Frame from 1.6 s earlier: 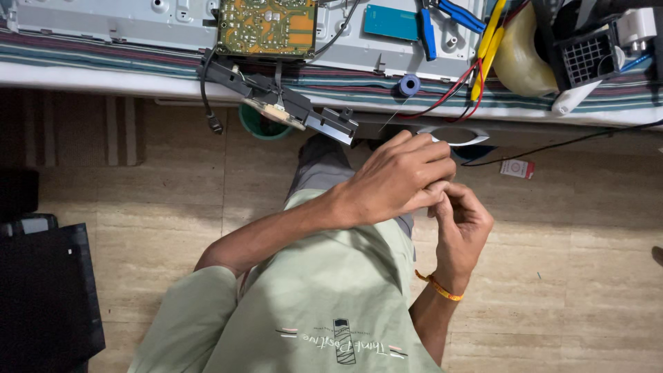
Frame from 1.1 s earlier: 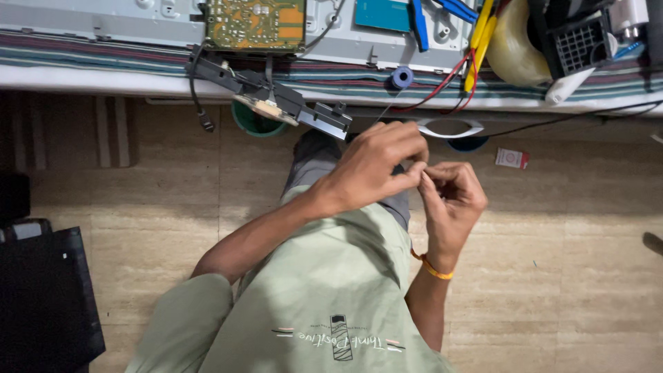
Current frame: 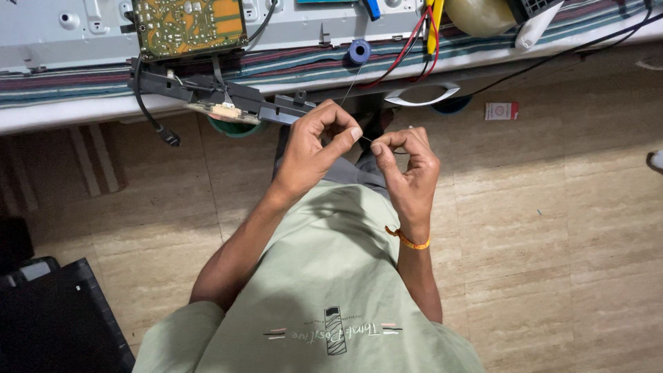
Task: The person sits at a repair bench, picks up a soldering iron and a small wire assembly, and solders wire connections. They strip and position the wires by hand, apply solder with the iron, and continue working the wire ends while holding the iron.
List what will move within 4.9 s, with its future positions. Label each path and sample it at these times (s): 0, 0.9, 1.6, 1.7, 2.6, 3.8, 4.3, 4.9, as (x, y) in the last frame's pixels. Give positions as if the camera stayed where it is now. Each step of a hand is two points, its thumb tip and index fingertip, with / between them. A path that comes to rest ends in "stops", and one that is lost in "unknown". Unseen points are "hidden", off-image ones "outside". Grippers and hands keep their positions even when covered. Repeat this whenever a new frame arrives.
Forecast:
left hand: (357, 133)/(351, 138) (361, 134)/(355, 137) (365, 135)/(359, 138) (366, 135)/(361, 137) (360, 146)/(364, 136) (360, 148)/(372, 143) stops

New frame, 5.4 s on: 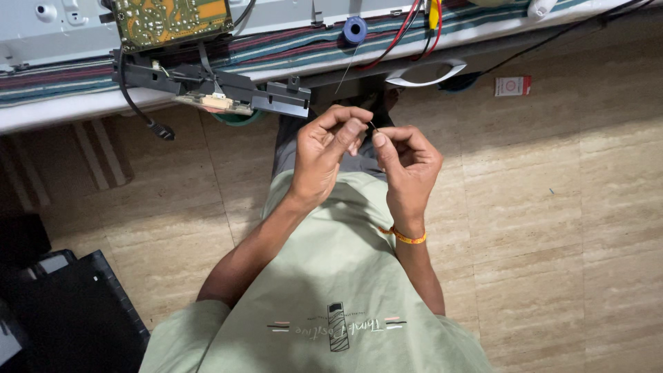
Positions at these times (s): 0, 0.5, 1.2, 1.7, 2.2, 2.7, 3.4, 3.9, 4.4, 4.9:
red, yellow and black wire assembly with white connector: (374, 128) (366, 137) (365, 127) (384, 138) (427, 156) (380, 153) (386, 159) (408, 175) (388, 129) (366, 136)
left hand: (356, 124)/(368, 117) (359, 127)/(361, 123) (344, 114)/(358, 106) (372, 140)/(388, 124) (401, 162)/(400, 166) (374, 110)/(387, 121) (362, 116)/(382, 139) (343, 144)/(358, 153) (368, 122)/(376, 117) (369, 119)/(375, 118)
right hand: (378, 135)/(378, 138) (375, 137)/(368, 139) (371, 137)/(362, 132) (393, 129)/(386, 124) (525, 131)/(507, 122) (401, 165)/(397, 153) (431, 124)/(402, 133) (568, 140)/(555, 128) (392, 134)/(385, 135) (374, 133)/(369, 142)

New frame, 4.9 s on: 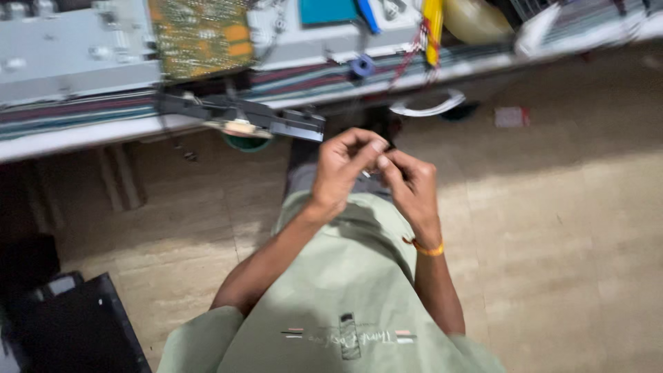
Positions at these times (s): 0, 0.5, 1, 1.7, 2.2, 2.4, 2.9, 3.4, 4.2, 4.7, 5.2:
red, yellow and black wire assembly with white connector: (375, 161) hidden hidden hidden (375, 164) (379, 162) (387, 130) (380, 135) (376, 143) stops
left hand: (378, 145)/(383, 144) (361, 110)/(367, 104) (372, 100)/(377, 93) (390, 97)/(392, 91) (389, 130)/(391, 127) (384, 129)/(386, 127) (378, 125)/(380, 120) (365, 140)/(370, 121) (363, 148)/(361, 137) (356, 147)/(368, 146) (357, 150)/(366, 147)
right hand: (382, 158)/(377, 167) (386, 68)/(387, 63) (387, 80)/(393, 76) (398, 69)/(402, 63) (396, 139)/(393, 141) (386, 140)/(388, 141) (381, 139)/(384, 136) (379, 143)/(385, 136) (372, 155)/(372, 143) (376, 154)/(378, 148) (376, 155)/(378, 147)

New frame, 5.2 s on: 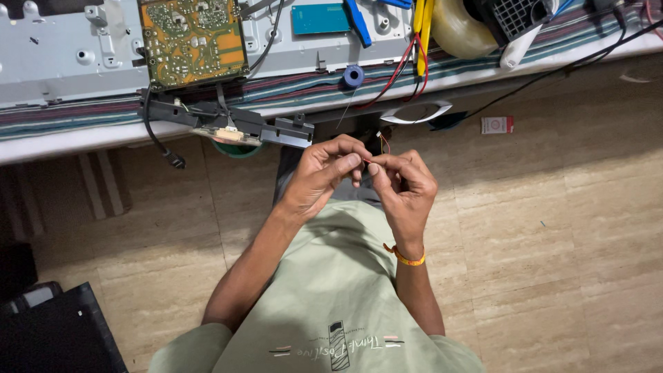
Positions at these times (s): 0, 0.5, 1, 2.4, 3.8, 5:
red, yellow and black wire assembly with white connector: (373, 157) (370, 158) (363, 157) (365, 152) (390, 176) (386, 177)
left hand: (354, 161)/(362, 157) (353, 156)/(360, 153) (347, 141)/(354, 139) (362, 146)/(377, 143) (380, 169)/(385, 139) (377, 173)/(375, 168)
right hand: (372, 165)/(374, 158) (365, 165)/(368, 160) (364, 164)/(364, 156) (361, 188)/(356, 189) (392, 184)/(395, 172) (391, 181)/(384, 185)

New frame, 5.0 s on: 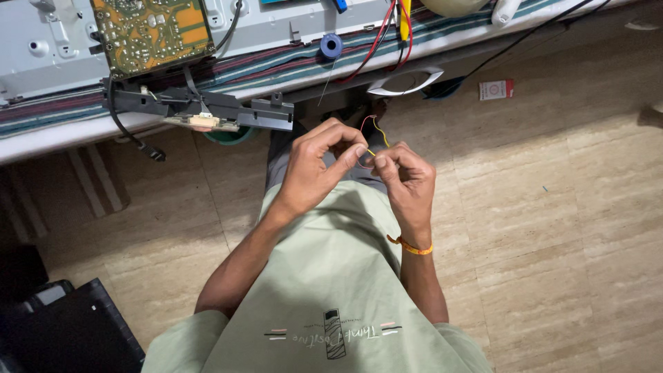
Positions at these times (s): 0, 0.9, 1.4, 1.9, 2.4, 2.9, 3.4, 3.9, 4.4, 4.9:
left hand: (363, 150)/(360, 144) (360, 145)/(357, 142) (360, 147)/(357, 146) (360, 147)/(356, 149) (345, 147)/(347, 137) (351, 154)/(353, 144) (349, 157)/(348, 152) (342, 150)/(353, 153) (349, 157)/(357, 157) (352, 158)/(358, 158)
right hand: (379, 157)/(373, 162) (375, 154)/(370, 153) (370, 160)/(376, 154) (368, 159)/(376, 155) (369, 159)/(377, 153) (365, 162)/(371, 158) (361, 165)/(367, 159) stops

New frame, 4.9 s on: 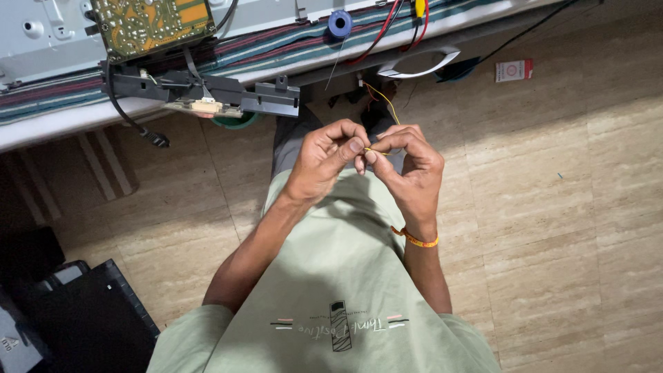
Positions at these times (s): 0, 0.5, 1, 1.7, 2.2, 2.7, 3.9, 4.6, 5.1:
red, yellow and black wire assembly with white connector: (381, 152) (389, 150) (385, 152) (384, 153) (384, 155) (383, 152) (363, 140) (370, 132) (322, 130)
left hand: (359, 144)/(365, 145) (355, 141)/(363, 122) (357, 146)/(361, 136) (356, 138)/(369, 138) (359, 148)/(367, 147) (360, 144)/(366, 141) (336, 117)/(339, 120) (340, 123)/(344, 119) (309, 122)/(310, 115)
right hand: (369, 156)/(376, 149) (375, 152)/(384, 146) (371, 154)/(379, 149) (375, 155)/(383, 148) (371, 158)/(380, 149) (369, 154)/(375, 149) (362, 148)/(359, 139) (340, 149)/(343, 141) outside

